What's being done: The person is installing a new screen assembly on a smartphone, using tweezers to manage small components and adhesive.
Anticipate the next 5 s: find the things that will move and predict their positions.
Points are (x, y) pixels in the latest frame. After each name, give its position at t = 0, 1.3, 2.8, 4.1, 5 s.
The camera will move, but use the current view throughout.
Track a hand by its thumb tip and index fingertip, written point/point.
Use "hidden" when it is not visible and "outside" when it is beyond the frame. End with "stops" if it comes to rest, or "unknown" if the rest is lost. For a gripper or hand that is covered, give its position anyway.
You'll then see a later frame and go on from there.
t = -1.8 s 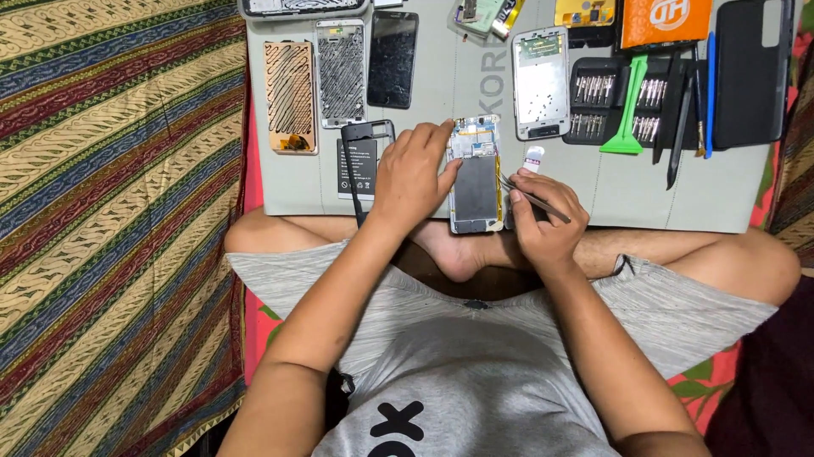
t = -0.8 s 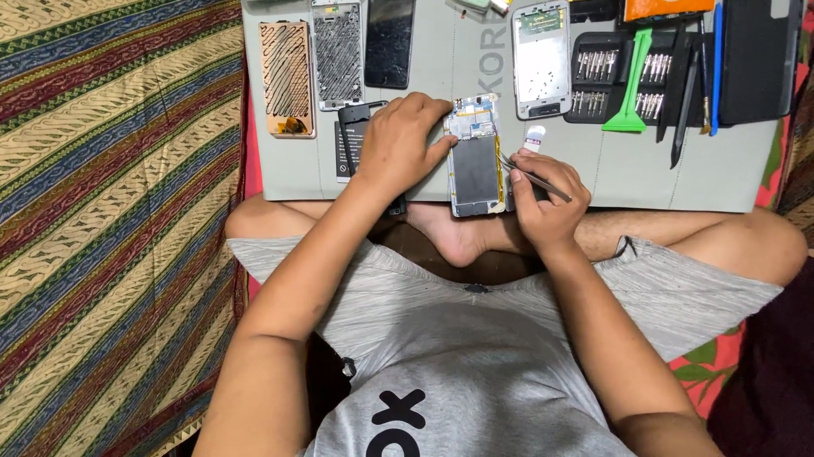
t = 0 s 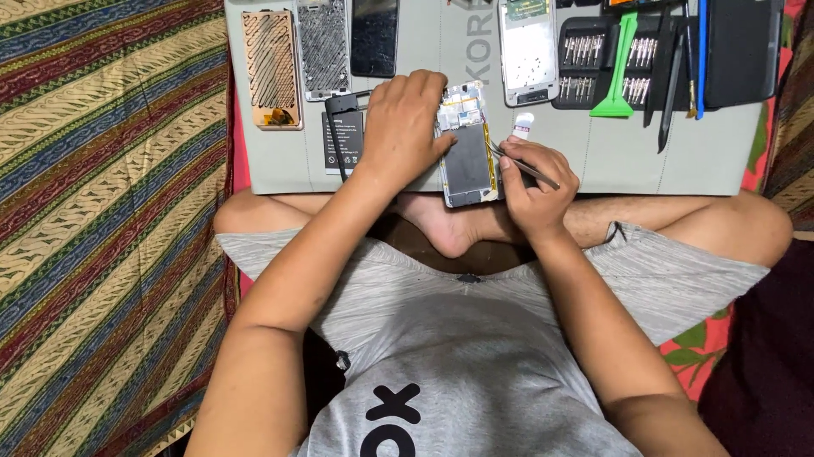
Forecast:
left hand: (446, 135)/(441, 83) (456, 130)/(454, 88) (448, 129)/(451, 84) (433, 154)/(442, 90) (435, 155)/(441, 88)

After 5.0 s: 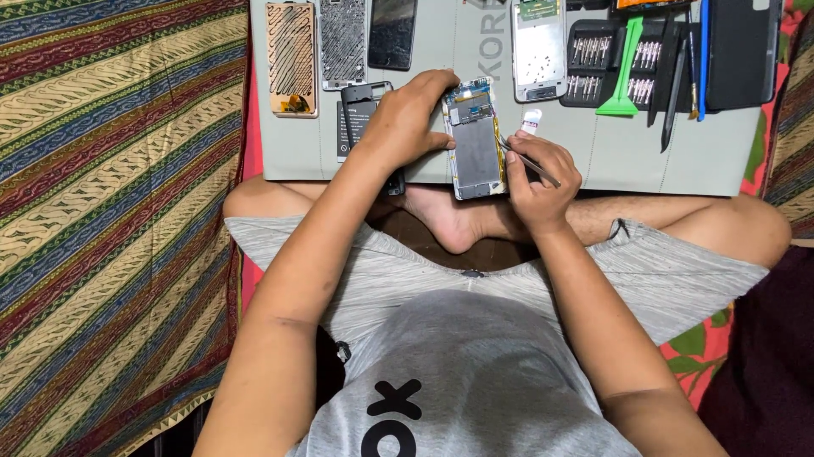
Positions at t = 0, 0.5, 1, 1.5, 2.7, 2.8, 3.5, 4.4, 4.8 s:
left hand: (444, 146)/(454, 80) (444, 147)/(453, 81) (444, 149)/(448, 67) (444, 146)/(448, 83) (444, 145)/(468, 69) (444, 146)/(466, 71) (444, 148)/(446, 71) (448, 147)/(450, 88) (446, 147)/(448, 87)

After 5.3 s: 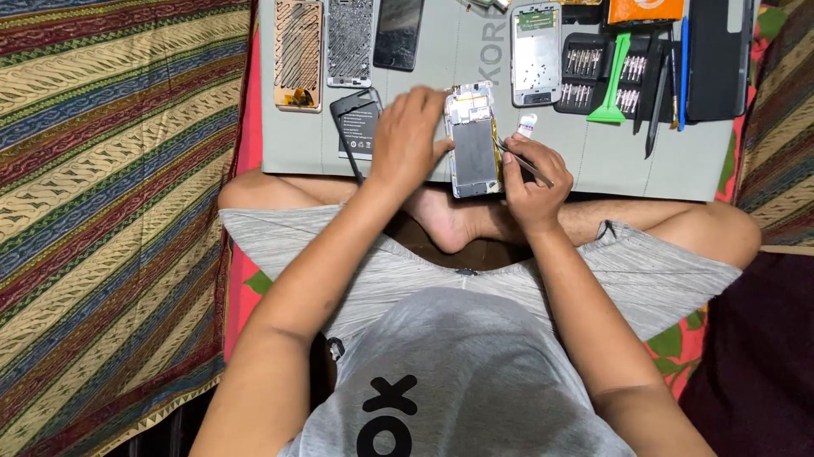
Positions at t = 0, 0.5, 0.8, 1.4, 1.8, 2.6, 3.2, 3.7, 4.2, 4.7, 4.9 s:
metal tweezers: (525, 164) (526, 163) (529, 159) (537, 149) stops
left hand: (448, 142)/(443, 93) (463, 218)/(451, 158) (480, 169)/(452, 119) (460, 118)/(452, 94) (462, 122)/(455, 102) (464, 124)/(454, 98) (464, 133)/(456, 102) stops

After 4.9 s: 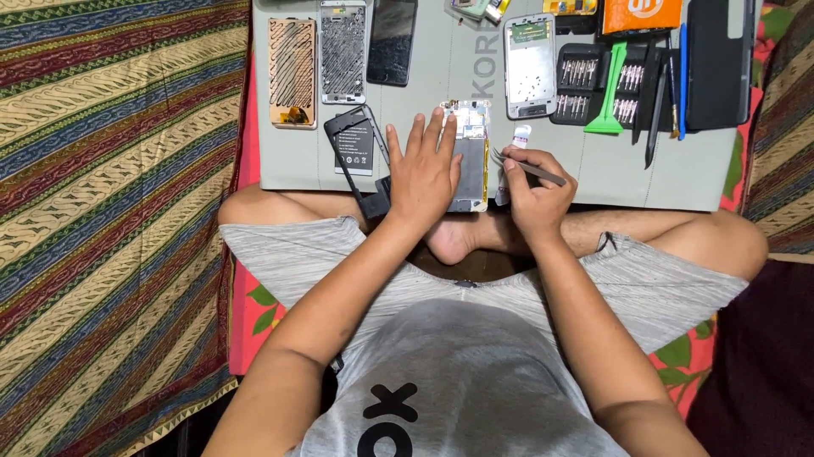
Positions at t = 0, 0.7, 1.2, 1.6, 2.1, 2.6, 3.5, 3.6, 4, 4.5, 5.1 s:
opened smartphone with exposed circuit board: (466, 156) (462, 153) (462, 151) (461, 153) (460, 151) (462, 140) stops
metal tweezers: (530, 169) (539, 161) (545, 152) (541, 161) (549, 159) (541, 163) (536, 164) (536, 164) (537, 164) (529, 172) (518, 164)
small white strip packet: (520, 140) (520, 140) (520, 140) (520, 140) (520, 140) (520, 140) (520, 140) (520, 140) (520, 140) (512, 167) (563, 155)
left hand: (459, 154)/(452, 121) (457, 151)/(448, 120) (457, 150)/(448, 119) (456, 150)/(448, 119) (456, 147)/(444, 119) (457, 135)/(444, 110) (495, 198)/(477, 146) (495, 200)/(477, 147) (494, 199)/(478, 145) (496, 199)/(479, 144) (491, 204)/(481, 148)
right hand: (507, 160)/(509, 158) (515, 157)/(515, 154) (518, 151)/(518, 146) (514, 156)/(515, 151) (524, 154)/(526, 146) (514, 158)/(521, 145) (513, 162)/(517, 151) (513, 163)/(517, 151) (513, 163)/(517, 151) (505, 168)/(507, 159) (498, 155)/(502, 150)

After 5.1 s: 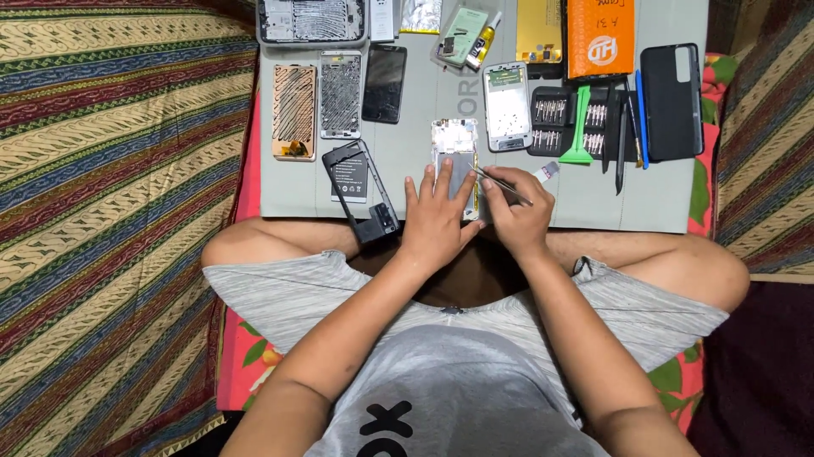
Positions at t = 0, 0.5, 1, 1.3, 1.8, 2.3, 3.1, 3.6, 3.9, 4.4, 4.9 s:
metal tweezers: (504, 187) (480, 164) (483, 153) (483, 154) (495, 149) (475, 122) (470, 128) (472, 127) (473, 126) (484, 132) (522, 200)
small white strip packet: (543, 175) (495, 198) stops
right hand: (485, 179)/(489, 174) (468, 163)/(465, 158) (470, 157)/(466, 153) (469, 157)/(466, 153) (476, 142)/(468, 128) (469, 153)/(465, 118) (465, 144)/(468, 127) (474, 146)/(466, 129) (465, 149)/(469, 130) (464, 149)/(467, 124) (503, 208)/(505, 193)

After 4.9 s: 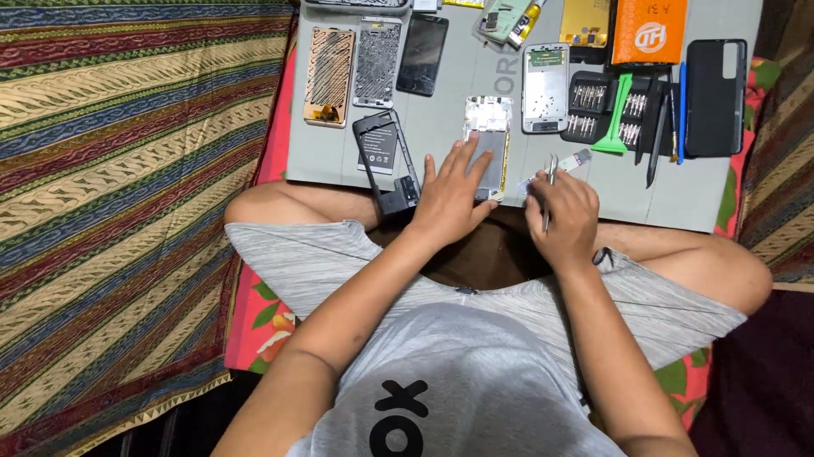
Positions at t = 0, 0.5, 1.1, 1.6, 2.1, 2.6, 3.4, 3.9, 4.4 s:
metal tweezers: (549, 190) (550, 185) (551, 183) (550, 189) (522, 204) (501, 178) (500, 171) (501, 170) (543, 169)
black plastic phone midframe: (387, 163) (390, 160) (438, 144) (436, 138) stops
left hand: (491, 204)/(489, 153) (415, 215)/(411, 177) (438, 205)/(446, 170) (471, 204)/(467, 168) (472, 208)/(468, 169) (470, 211)/(467, 139) stops
right hand: (529, 197)/(533, 182) (531, 188)/(537, 174) (532, 189)/(532, 177) (530, 188)/(530, 173) (515, 197)/(513, 180) (489, 173)/(489, 166) (492, 165)/(486, 166) (492, 164)/(488, 166) (532, 164)/(525, 164)

